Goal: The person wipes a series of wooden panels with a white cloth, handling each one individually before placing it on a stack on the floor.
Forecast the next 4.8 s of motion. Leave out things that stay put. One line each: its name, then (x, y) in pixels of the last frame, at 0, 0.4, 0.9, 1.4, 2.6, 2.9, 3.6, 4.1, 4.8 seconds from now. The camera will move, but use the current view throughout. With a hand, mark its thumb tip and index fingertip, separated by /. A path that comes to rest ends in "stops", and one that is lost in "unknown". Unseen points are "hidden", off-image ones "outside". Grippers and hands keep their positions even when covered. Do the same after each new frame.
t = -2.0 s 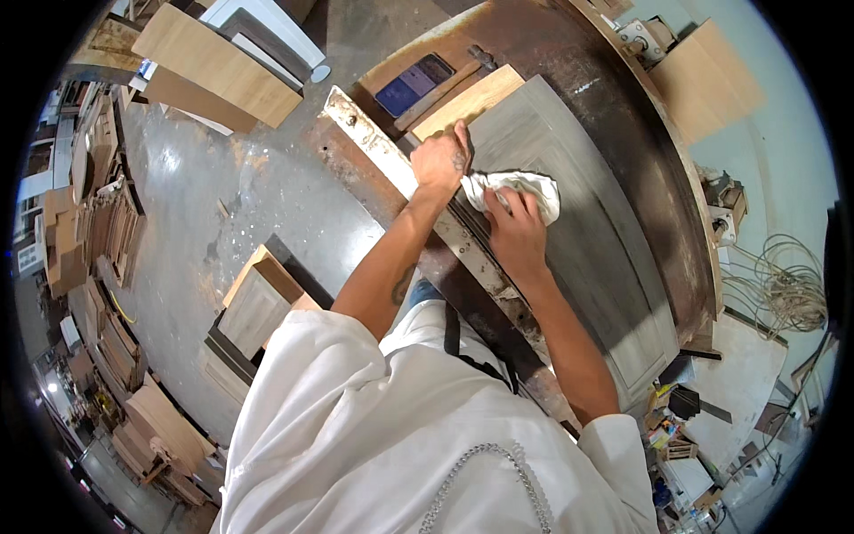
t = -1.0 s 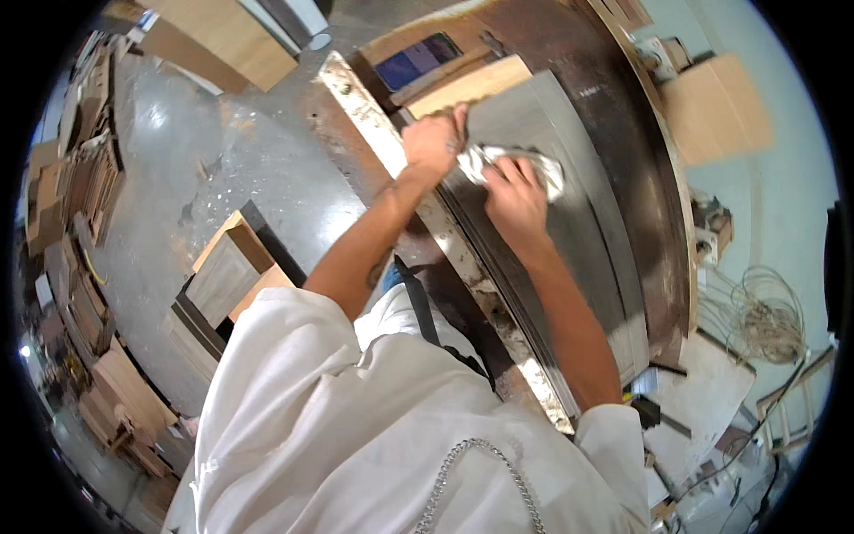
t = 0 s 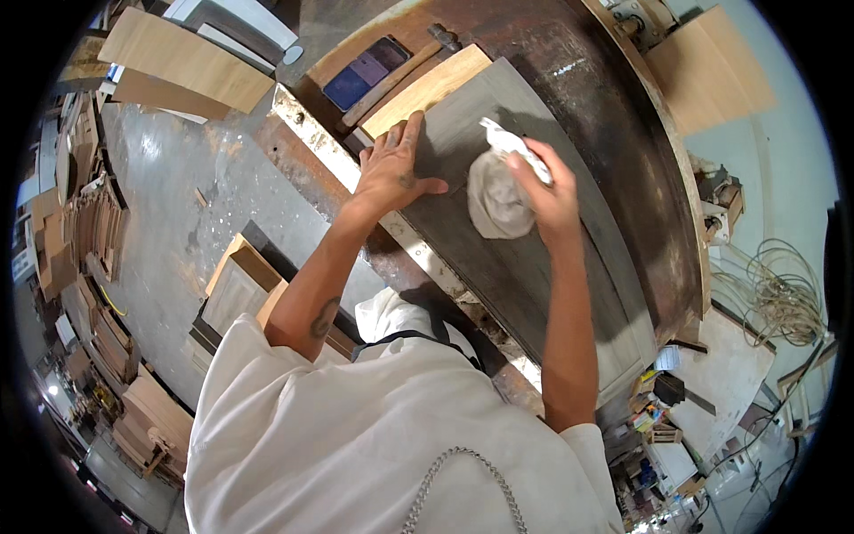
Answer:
white cloth: (502, 190) (496, 185) (491, 115) (517, 151) (497, 435) (515, 421) outside (620, 375) (656, 305)
grey wooden door panel: (520, 234) (520, 234) (512, 201) (505, 214) (529, 272) stops
grey wooden door panel: hidden hidden hidden hidden (525, 415) (526, 415) (676, 473) (660, 243) (654, 204)
left hand: (440, 191)/(415, 115) (439, 117)/(422, 91) (463, 90)/(450, 90) (468, 92)/(452, 93) (554, 318)/(540, 310) (524, 411)/(522, 403) (554, 478)/(568, 463) (633, 247)/(636, 254) (640, 148)/(614, 147)
right hand: (510, 160)/(511, 145) (500, 178)/(505, 154) (504, 117)/(496, 105) (516, 139)/(505, 123) (504, 444)/(507, 438) (524, 429)/(527, 420) outside (640, 376)/(640, 356) (676, 295)/(669, 294)

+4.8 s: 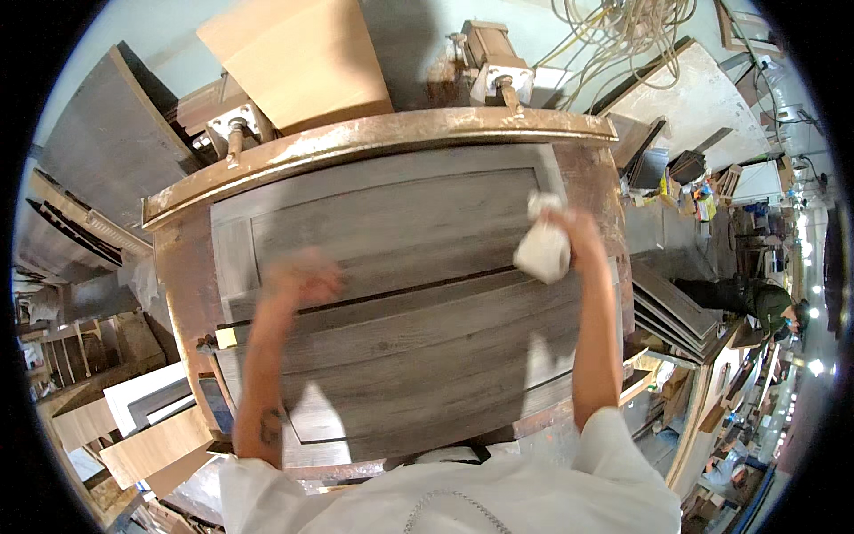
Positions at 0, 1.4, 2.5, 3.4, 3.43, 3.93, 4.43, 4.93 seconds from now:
white cloth: (543, 246) (561, 173) (563, 178) (563, 173) (561, 173) (563, 175) (559, 185) (555, 194)
grey wooden door panel: (400, 227) (375, 240) (381, 228) (380, 240) (378, 241) (382, 241) (393, 228) (378, 234)
left hand: (311, 254)/(320, 260) (258, 230)/(219, 254) (258, 230)/(220, 253) (258, 230)/(219, 252) (257, 230)/(219, 253) (257, 229)/(217, 253) (243, 293)/(226, 311) (210, 297)/(206, 292)
right hand: (544, 212)/(542, 214) (548, 176)/(572, 178) stops

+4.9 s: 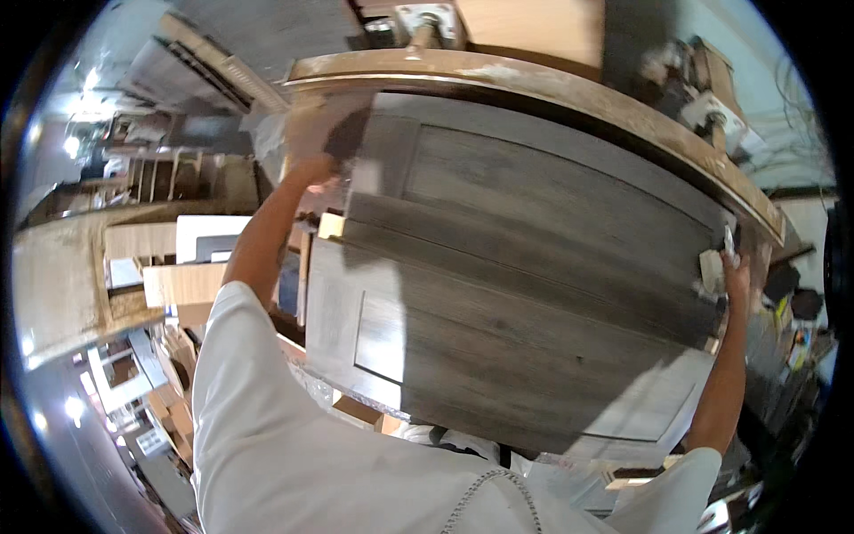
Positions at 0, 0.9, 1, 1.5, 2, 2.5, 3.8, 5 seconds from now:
white cloth: (715, 267) (735, 261) (760, 285) (746, 361) (705, 459) (316, 342) (330, 346) (469, 401)
grey wooden door panel: (550, 204) (578, 186) (565, 179) (527, 323) (442, 398) (449, 357) (449, 354) (493, 382)
left hand: (348, 176)/(345, 170) (335, 100)/(345, 117) (294, 122)/(327, 125) (262, 349)/(276, 314) (300, 352)/(305, 337) (316, 347)/(322, 333) (319, 349)/(326, 334) (330, 337)/(330, 326)
right hand: (732, 258)/(748, 256) (751, 252)/(744, 247) (779, 291)/(772, 279) (718, 445)/(714, 438) (692, 465)/(704, 451) (327, 358)/(310, 338) (347, 371)/(337, 356) (461, 389)/(475, 378)

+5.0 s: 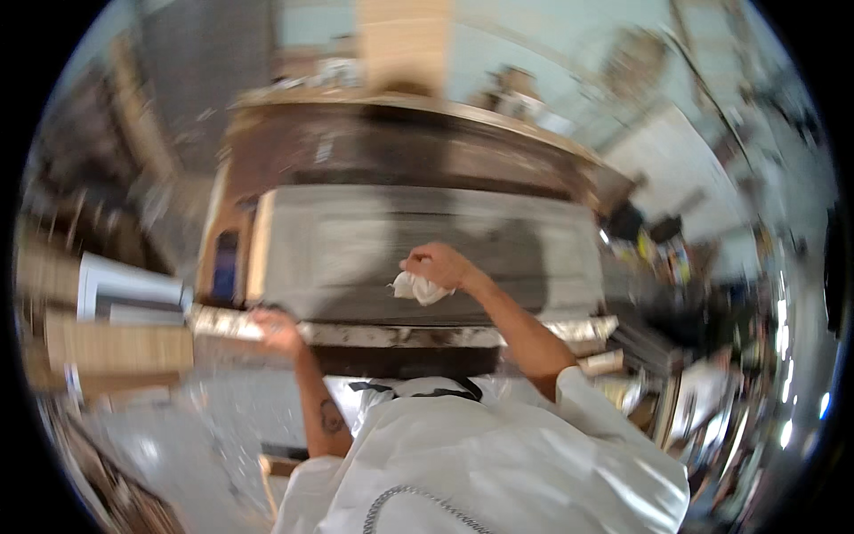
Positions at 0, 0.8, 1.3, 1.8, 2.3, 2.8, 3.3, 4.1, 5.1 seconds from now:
white cloth: (420, 286) (575, 331) (570, 242) (572, 403) (565, 382) (606, 392) (633, 295) (515, 214) (557, 183)
grey wooden door panel: (434, 254) (474, 264) (437, 274) stops
grey wooden door panel: hidden (590, 364) (590, 364) (590, 364) (587, 369) (636, 370) (689, 300) (489, 132) (435, 161)
left hand: (262, 309)/(259, 303) (224, 290)/(212, 298) (530, 296)/(522, 271) (528, 296)/(522, 272) (534, 308)/(531, 280) (559, 405)/(568, 373) (559, 357)/(565, 355) (426, 156)/(429, 156) (352, 140)/(306, 141)
right hand: (412, 267)/(416, 268) (587, 322)/(593, 310) (568, 246)/(577, 235) (582, 402)/(582, 394) (574, 373)/(567, 367) (620, 390)/(621, 379) (643, 326)/(646, 262) (532, 189)/(519, 193) (540, 176)/(559, 174)

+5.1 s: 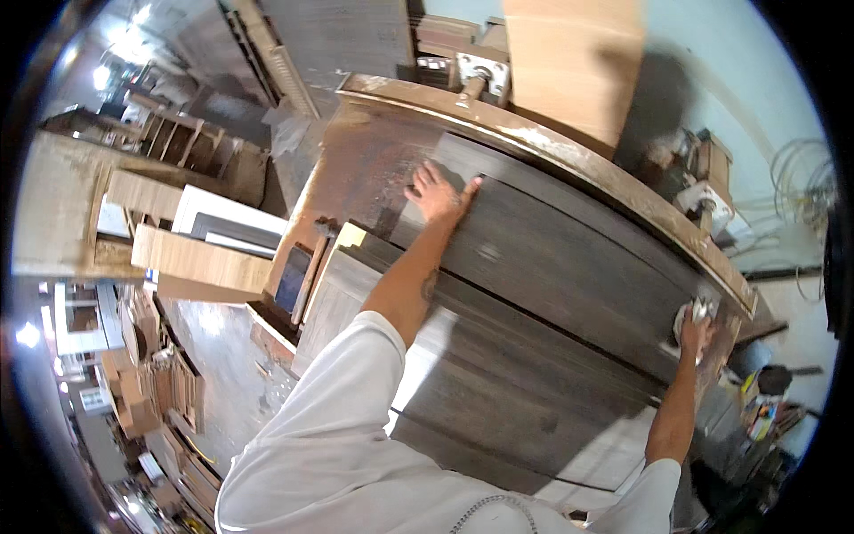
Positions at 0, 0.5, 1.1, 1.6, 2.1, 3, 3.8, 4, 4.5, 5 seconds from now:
white cloth: (694, 318) (688, 323) (688, 324) (690, 324) (693, 332) (681, 323) (689, 330) (688, 319) (533, 259) (411, 211)
grey wooden door panel: (560, 260) (541, 265) (545, 265) (545, 265) (547, 260) (585, 291) (547, 276) (540, 265) (474, 247) (451, 246)
left hand: (470, 184)/(415, 166) (462, 179)/(413, 163) (462, 180)/(411, 168) (467, 179)/(414, 166) (472, 179)/(421, 164) (452, 183)/(401, 168) (465, 181)/(413, 165) (461, 181)/(411, 169) (431, 200)/(410, 188) (428, 195)/(422, 182)
right hand: (681, 300)/(702, 306) (686, 312)/(706, 322) (687, 317)/(701, 328) (688, 316)/(702, 329) (682, 328)/(695, 338) (680, 317)/(696, 324) (689, 321)/(704, 326) (683, 315)/(702, 314) (541, 277)/(544, 246) (424, 229)/(401, 213)

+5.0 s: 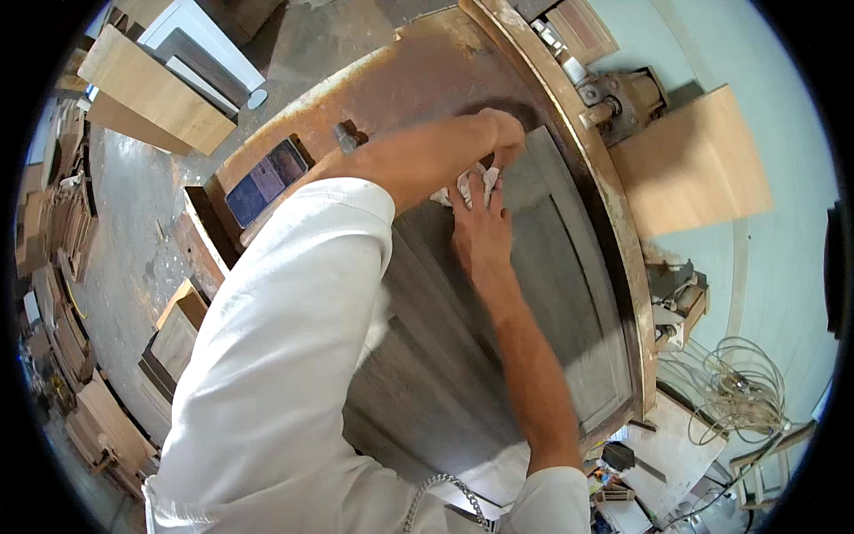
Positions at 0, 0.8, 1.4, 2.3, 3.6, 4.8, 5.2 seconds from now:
white cloth: (470, 187) (514, 241) (490, 236) (479, 212) (638, 424) (495, 528) (500, 506)
grey wooden door panel: (527, 287) (524, 298) (531, 290) (528, 288) (559, 258) (446, 371) (458, 368)
left hand: (492, 178)/(488, 157) (495, 189)/(490, 159) (494, 192)/(480, 160) (487, 185)/(469, 155) (523, 137)/(522, 117) (198, 267)/(212, 238) (235, 278)/(261, 254)
right hand: (470, 214)/(457, 182) (512, 233)/(516, 220) (480, 259)/(472, 229) (461, 226)/(462, 208) (646, 440)/(641, 434) outside/(505, 528) (508, 513)/(502, 507)

